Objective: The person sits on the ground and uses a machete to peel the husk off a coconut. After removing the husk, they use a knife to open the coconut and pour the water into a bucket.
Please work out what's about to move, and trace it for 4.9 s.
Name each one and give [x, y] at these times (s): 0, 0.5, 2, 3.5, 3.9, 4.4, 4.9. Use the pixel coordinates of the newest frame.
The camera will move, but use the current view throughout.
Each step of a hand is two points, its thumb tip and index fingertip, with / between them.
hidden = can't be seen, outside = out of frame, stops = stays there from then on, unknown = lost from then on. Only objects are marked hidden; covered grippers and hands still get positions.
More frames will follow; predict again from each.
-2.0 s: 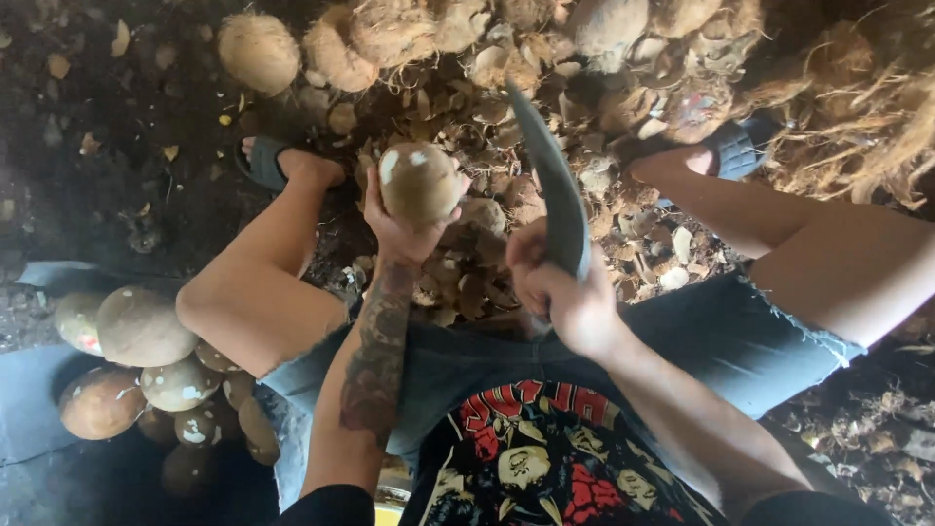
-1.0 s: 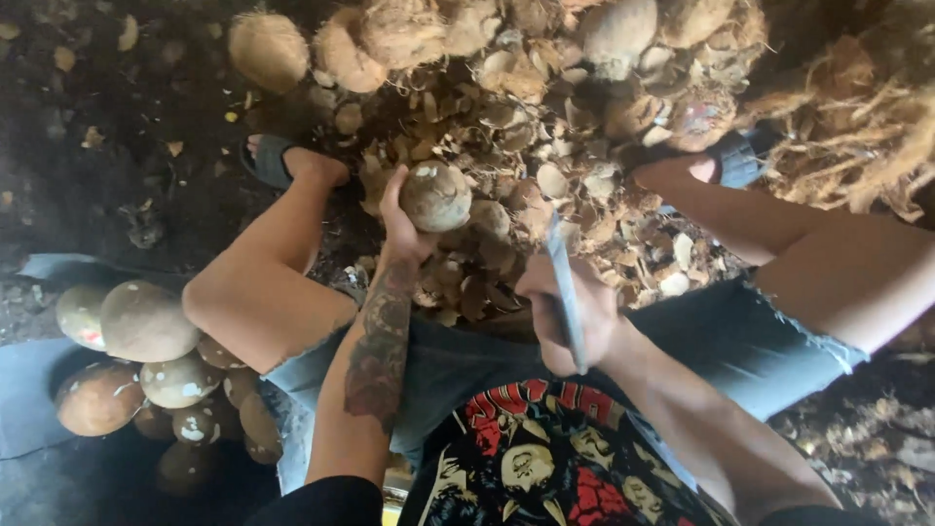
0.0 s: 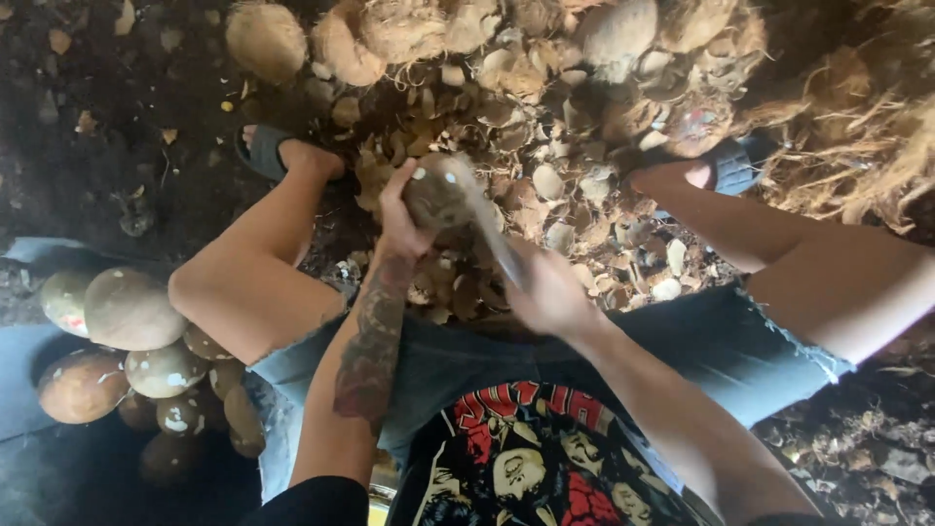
brown coconut with white chipped spots: [440, 191] [417, 178] [453, 183] [424, 160] [442, 179] [442, 192] [460, 196]
curved machete: [494, 237] [507, 218] [506, 216] [499, 205] [522, 270] [578, 248] [530, 194]
left hand: [421, 163]/[436, 170] [368, 163]/[398, 151] [454, 172]/[432, 138] [382, 148]/[418, 130] [418, 151]/[435, 149] [423, 154]/[448, 165] [423, 168]/[467, 148]
right hand: [524, 263]/[513, 278] [493, 282]/[471, 274] [507, 264]/[507, 270] [501, 283]/[502, 274] [520, 288]/[505, 280] [552, 282]/[534, 283] [529, 248]/[514, 242]

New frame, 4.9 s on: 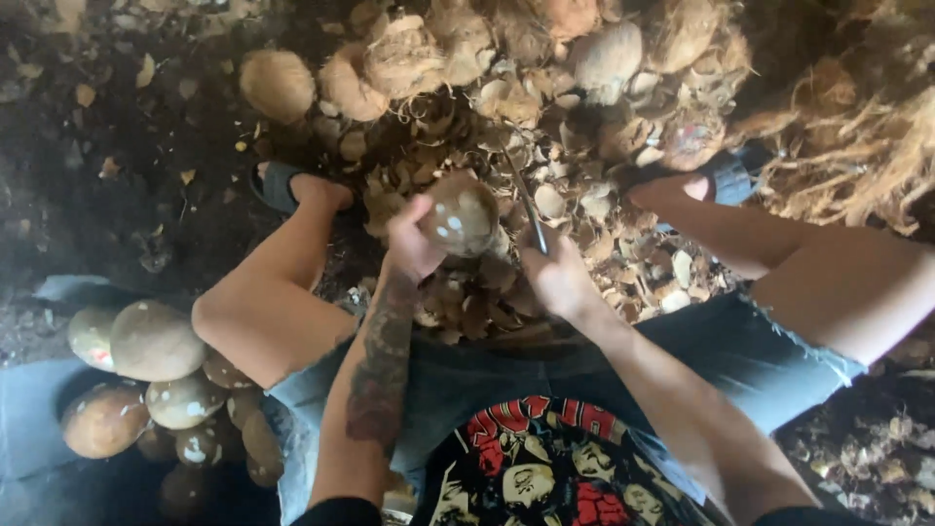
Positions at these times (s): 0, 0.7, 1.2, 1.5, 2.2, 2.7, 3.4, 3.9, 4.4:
brown coconut with white chipped spots: [462, 215] [445, 203] [441, 202] [448, 201] [450, 202] [446, 210] [445, 219] [444, 205] [445, 208]
curved machete: [529, 209] [495, 228] [542, 281] [500, 227] [539, 274] [601, 268] [553, 293] [524, 221] [512, 252]
left hand: [424, 190]/[466, 169] [410, 173]/[436, 170] [412, 173]/[443, 184] [418, 174]/[444, 175] [426, 175]/[443, 175] [427, 179]/[439, 180] [431, 185]/[446, 193] [405, 186]/[435, 178] [422, 191]/[422, 181]
right hand: [531, 260]/[516, 256] [497, 262]/[503, 258] [524, 292]/[514, 288] [516, 274]/[511, 268] [542, 282]/[524, 279] [555, 292]/[541, 289] [533, 303]/[517, 293] [512, 274]/[510, 268] [521, 292]/[507, 284]

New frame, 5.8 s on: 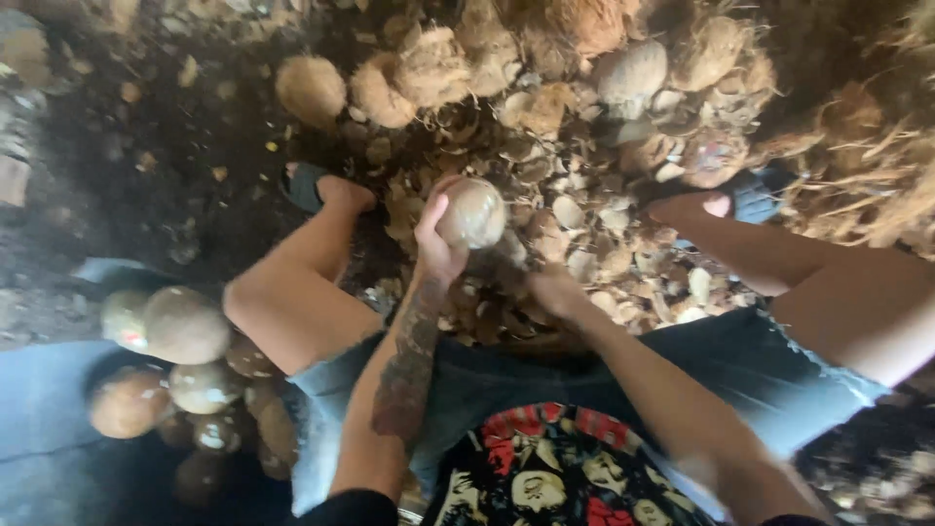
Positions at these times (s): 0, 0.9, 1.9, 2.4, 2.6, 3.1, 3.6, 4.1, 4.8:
brown coconut with white chipped spots: [470, 213] [477, 243] [472, 216] [473, 222] [475, 215] [463, 211] [461, 208] [466, 209] [472, 228]
curved machete: [511, 266] [553, 237] [568, 292] [577, 260] [509, 238] [550, 222] [503, 267] [512, 248] [498, 249]
left hand: [443, 194]/[457, 177] [464, 210]/[482, 204] [449, 189]/[461, 189] [456, 190]/[468, 192] [461, 190]/[466, 194] [426, 189]/[455, 174] [428, 178]/[448, 174] [444, 183]/[452, 188] [459, 188]/[471, 200]
right hand: [527, 287]/[529, 285] [547, 267]/[527, 263] [524, 283]/[511, 276] [562, 295]/[533, 283] [522, 288]/[519, 267] [537, 270]/[522, 260] [515, 280]/[518, 274] [534, 297]/[522, 293] [526, 300]/[515, 262]

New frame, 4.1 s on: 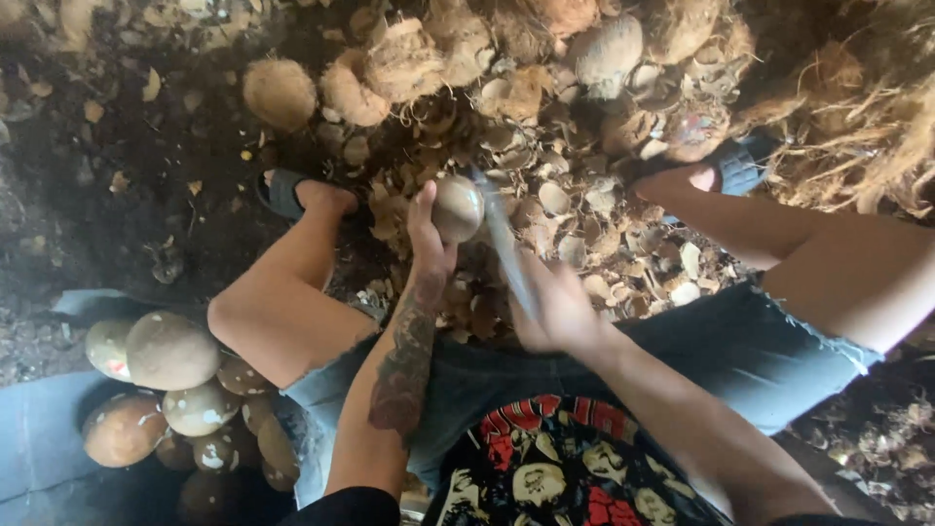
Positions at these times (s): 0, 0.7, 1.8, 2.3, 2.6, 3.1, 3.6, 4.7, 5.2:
brown coconut with white chipped spots: [454, 209] [462, 227] [373, 203] outside outside outside outside outside outside
curved machete: [504, 245] [490, 248] [533, 247] [335, 371] outside outside outside outside outside
left hand: [431, 184]/[440, 188] [447, 188]/[460, 198] [305, 199]/[361, 169] outside outside outside outside outside outside
right hand: [529, 294]/[517, 290] [521, 298]/[507, 261] [524, 269]/[521, 263] [385, 420]/[377, 426] outside outside outside outside outside

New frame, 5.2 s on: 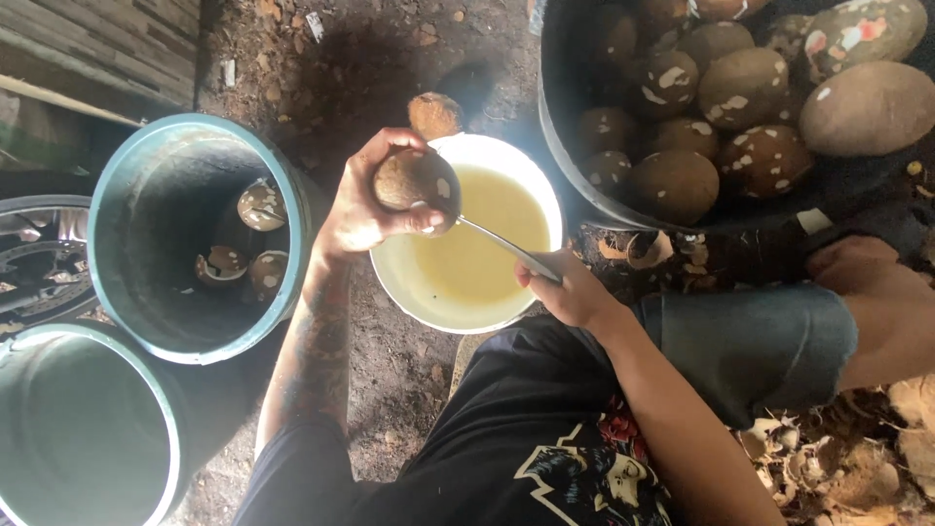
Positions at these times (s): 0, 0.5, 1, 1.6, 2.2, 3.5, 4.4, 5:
brown coconut with white chipped spots: [416, 190] [430, 196] [435, 199] [435, 201] [438, 200] [456, 216] [443, 205] [446, 199]
curved machete: [508, 247] [514, 249] [518, 249] [513, 250] [519, 252] [517, 267] [532, 218] [536, 214]
left hand: [442, 223]/[426, 151] [457, 226]/[442, 157] [459, 236]/[449, 162] [463, 237]/[454, 166] [464, 235]/[456, 166] [490, 252]/[481, 182] [434, 231]/[473, 191] [444, 229]/[470, 176]
right hand: [536, 283]/[525, 290] [542, 280]/[533, 290] [547, 282]/[536, 289] [546, 283]/[534, 290] [541, 269]/[544, 281] [548, 274]/[547, 278] [555, 259]/[555, 255] [556, 258]/[559, 258]

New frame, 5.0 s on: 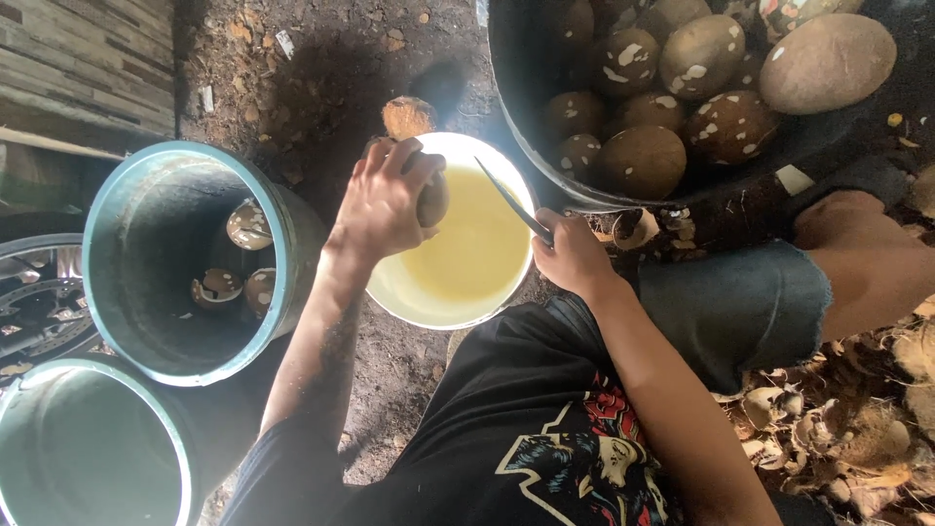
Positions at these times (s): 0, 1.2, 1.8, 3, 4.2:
brown coconut with white chipped spots: [418, 193] outside [831, 433] [843, 356] outside
curved machete: [513, 200] outside [810, 494] [916, 455] hidden
left hand: [420, 223]/[439, 167] outside [883, 443]/[853, 443] [914, 346]/[849, 329] outside
right hand: [538, 242]/[540, 242] outside [757, 465]/[760, 465] [866, 422]/[863, 417] [695, 75]/[696, 60]

